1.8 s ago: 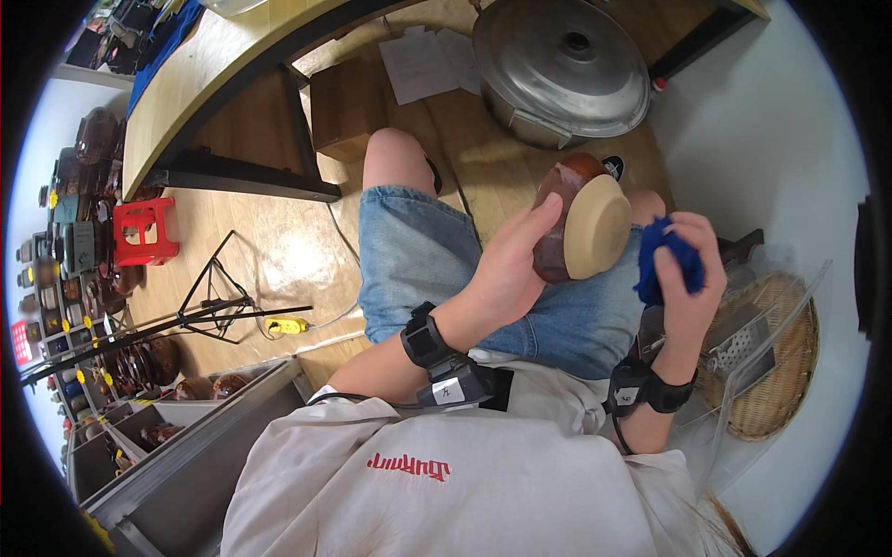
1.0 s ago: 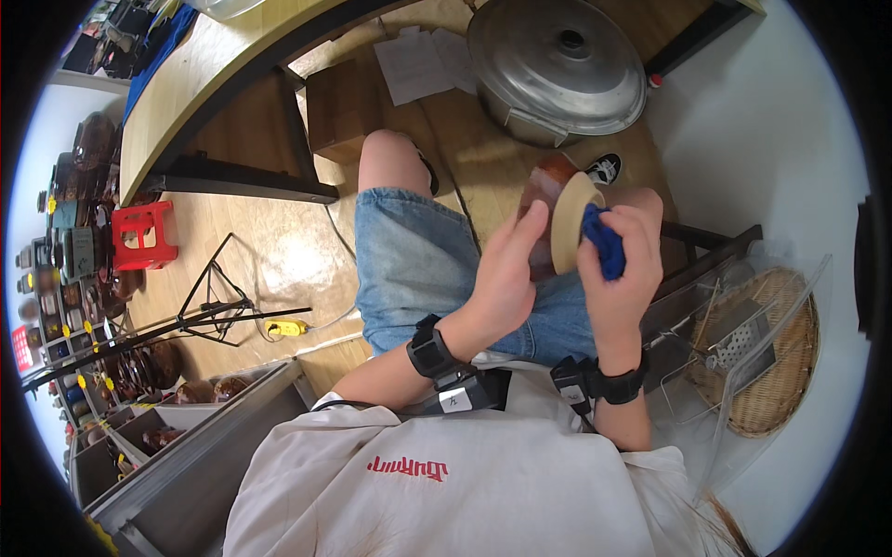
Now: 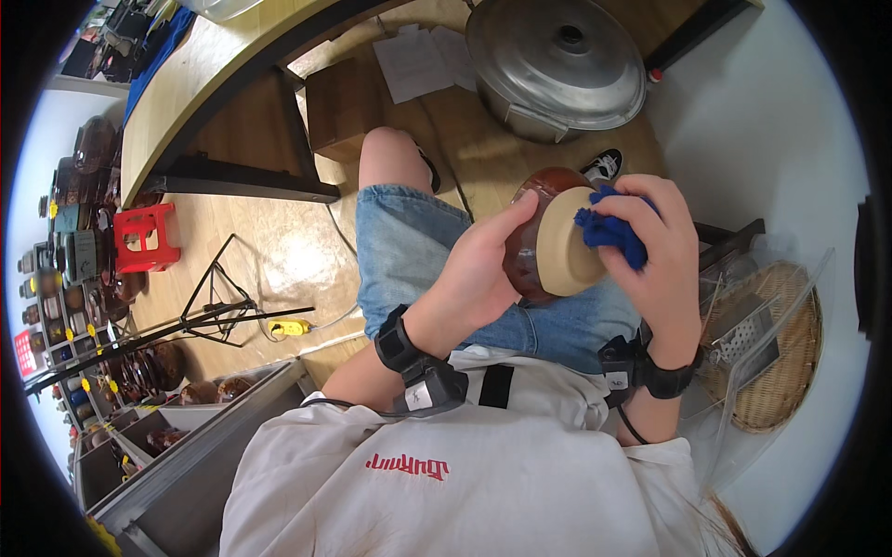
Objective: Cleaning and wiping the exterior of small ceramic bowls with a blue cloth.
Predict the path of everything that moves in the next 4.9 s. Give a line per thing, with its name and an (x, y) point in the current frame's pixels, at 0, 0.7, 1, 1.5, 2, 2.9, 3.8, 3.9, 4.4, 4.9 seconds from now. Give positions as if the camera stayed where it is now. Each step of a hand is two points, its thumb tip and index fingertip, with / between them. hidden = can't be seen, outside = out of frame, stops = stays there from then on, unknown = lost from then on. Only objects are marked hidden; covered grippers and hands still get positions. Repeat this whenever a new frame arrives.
small brown and beige ceramic bowl: (557, 237) (548, 206) (535, 209) (537, 214) (526, 207) (528, 191) (522, 211) (520, 208) (530, 138) outside
blue cloth: (613, 230) (652, 242) (604, 224) (612, 231) (563, 286) (590, 253) (592, 211) (573, 209) (628, 233) (700, 67)
left hand: (526, 191)/(563, 193) (517, 168)/(551, 165) (508, 181)/(542, 174) (507, 184)/(537, 176) (499, 180)/(529, 174) (515, 173)/(540, 179) (491, 174)/(521, 175) (492, 176)/(519, 177) (515, 159)/(532, 143) outside
right hand: (605, 248)/(609, 209) (631, 240)/(650, 208) (586, 234)/(600, 206) (592, 226)/(607, 210) (564, 287)/(567, 258) (581, 229)/(590, 221) (584, 210)/(597, 193) (562, 210)/(575, 194) (613, 204)/(615, 168) (684, 32)/(693, 9)

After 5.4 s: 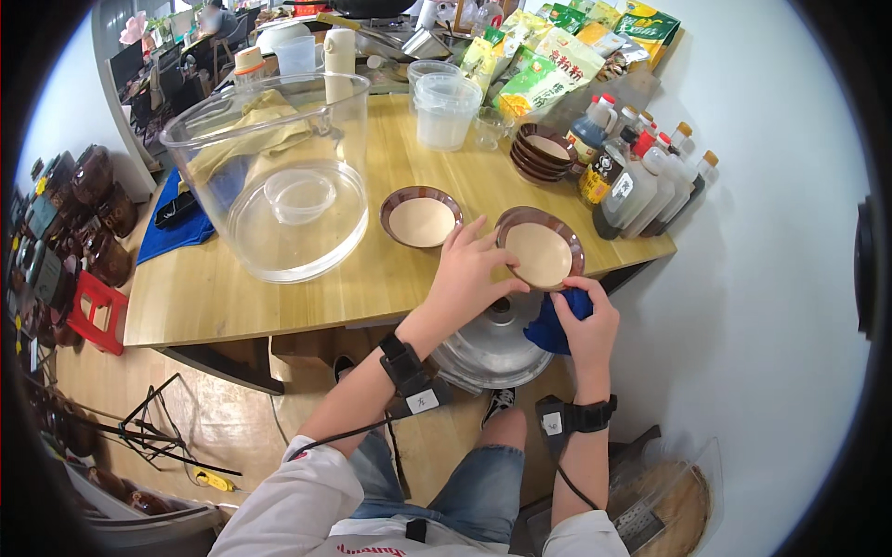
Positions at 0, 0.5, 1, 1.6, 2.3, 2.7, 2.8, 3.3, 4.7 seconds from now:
small brown and beige ceramic bowl: (421, 219) (421, 219) (421, 219) (421, 219) (459, 287) (493, 432) (492, 441) (442, 467) (438, 491)
blue cloth: (559, 322) (562, 298) (556, 299) (560, 316) (525, 386) (513, 473) (506, 482) (515, 489) (423, 501)
left hand: (519, 287)/(511, 264) (523, 264)/(515, 245) (514, 266)/(510, 244) (492, 249)/(487, 215) (430, 326)/(443, 316) (458, 466)/(474, 431) (458, 461)/(463, 403) (403, 416)/(461, 429) (424, 458)/(452, 468)
right hand: (558, 296)/(571, 283) (559, 271)/(570, 260) (555, 275)/(563, 262) (567, 290)/(590, 263) (548, 348)/(547, 330) (527, 432)/(519, 412) (527, 441)/(519, 421) (528, 461)/(527, 443) (425, 521)/(422, 501)

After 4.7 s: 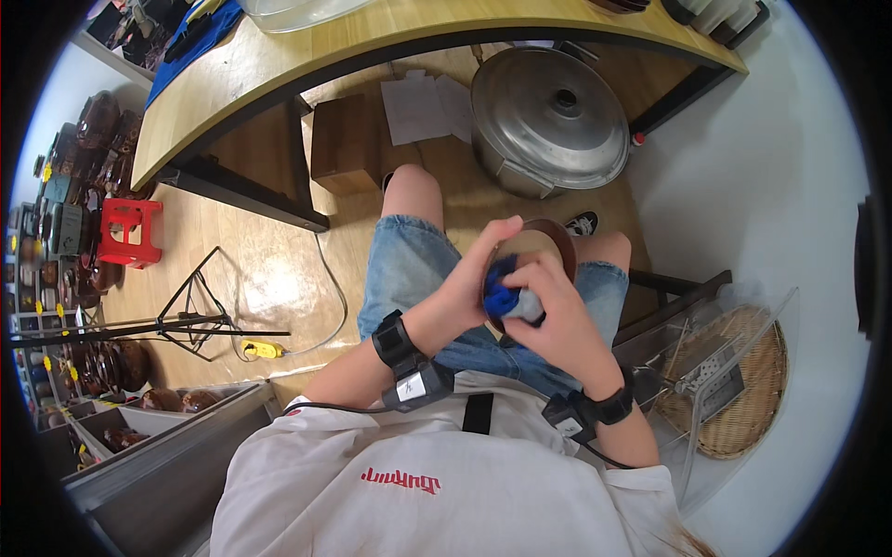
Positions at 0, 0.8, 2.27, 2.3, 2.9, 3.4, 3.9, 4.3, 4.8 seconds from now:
small brown and beige ceramic bowl: (532, 265) (522, 259) (534, 265) (538, 270) (531, 272) (526, 251) (524, 265) (517, 252) (542, 266)
blue cloth: (507, 291) (512, 300) (565, 239) (560, 233) (562, 223) (518, 300) (541, 253) (520, 302) (528, 343)
left hand: (510, 218)/(545, 240) (494, 219)/(530, 230) (519, 209)/(551, 215) (522, 213)/(552, 214) (507, 205)/(544, 223) (500, 215)/(530, 216) (521, 234)/(533, 222) (502, 216)/(521, 211) (496, 275)/(534, 193)
right hand: (509, 326)/(506, 290) (509, 305)/(505, 275) (560, 248)/(573, 228) (553, 246)/(567, 226) (564, 255)/(563, 225) (518, 289)/(522, 263) (521, 268)/(537, 249) (522, 307)/(526, 283) (561, 291)/(546, 266)

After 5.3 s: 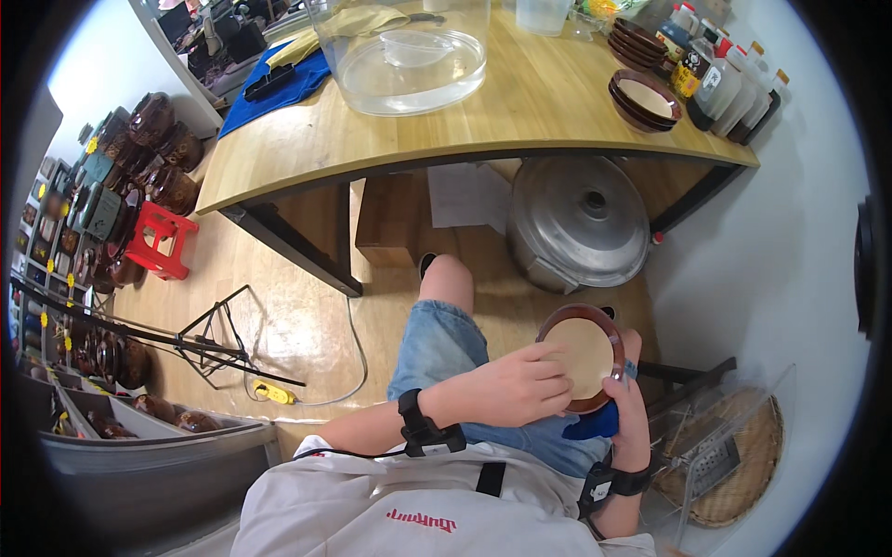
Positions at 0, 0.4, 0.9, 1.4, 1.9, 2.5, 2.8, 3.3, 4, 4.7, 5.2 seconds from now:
small brown and beige ceramic bowl: (578, 358) (559, 360) (543, 358) (540, 364) (534, 375) (469, 391) (476, 373) (483, 363) (525, 372) (549, 354) (547, 352)
blue cloth: (594, 422) (620, 348) (561, 347) (580, 341) (584, 372) (519, 390) (502, 391) (530, 401) (565, 350) (613, 384) (599, 361)
left hand: (554, 410)/(568, 393) (547, 331)/(547, 351) (548, 322)/(553, 340) (547, 313)/(558, 329) (528, 320)/(534, 334) (456, 325)/(474, 340) (446, 312)/(470, 320) (455, 309)/(467, 319) (511, 316)/(526, 329) (518, 305)/(544, 311) (517, 307)/(541, 306)
right hand: (608, 378)/(599, 363) (630, 335)/(633, 328) (554, 367)/(564, 353) (579, 377)/(579, 357) (579, 398)/(581, 381) (524, 410)/(525, 399) (503, 404)/(510, 391) (528, 411)/(531, 398) (563, 378)/(566, 344) (605, 406)/(617, 388) (586, 380)/(600, 359)

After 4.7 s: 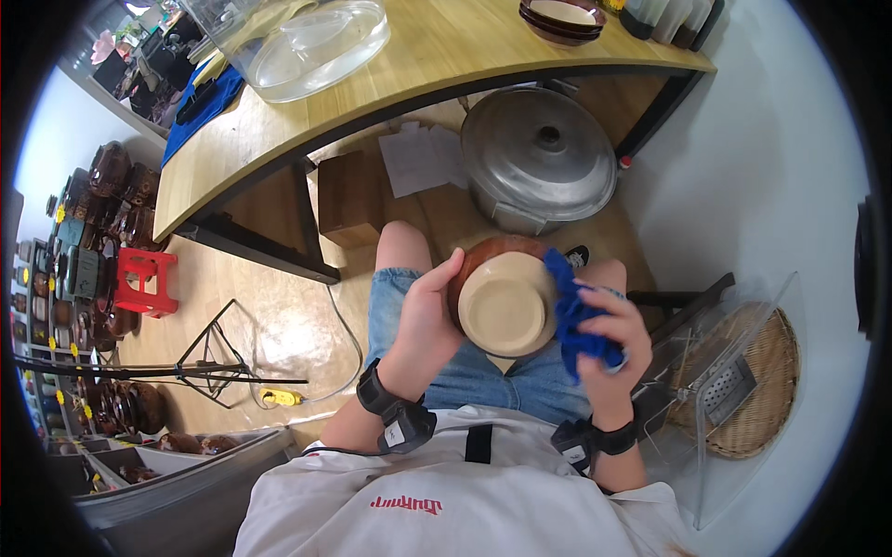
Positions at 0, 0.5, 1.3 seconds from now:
small brown and beige ceramic bowl: (505, 297) (505, 295) (520, 257)
blue cloth: (578, 317) (560, 294) (556, 264)
right hand: (576, 344)/(584, 322) (550, 318)/(558, 292) (551, 291)/(555, 270)

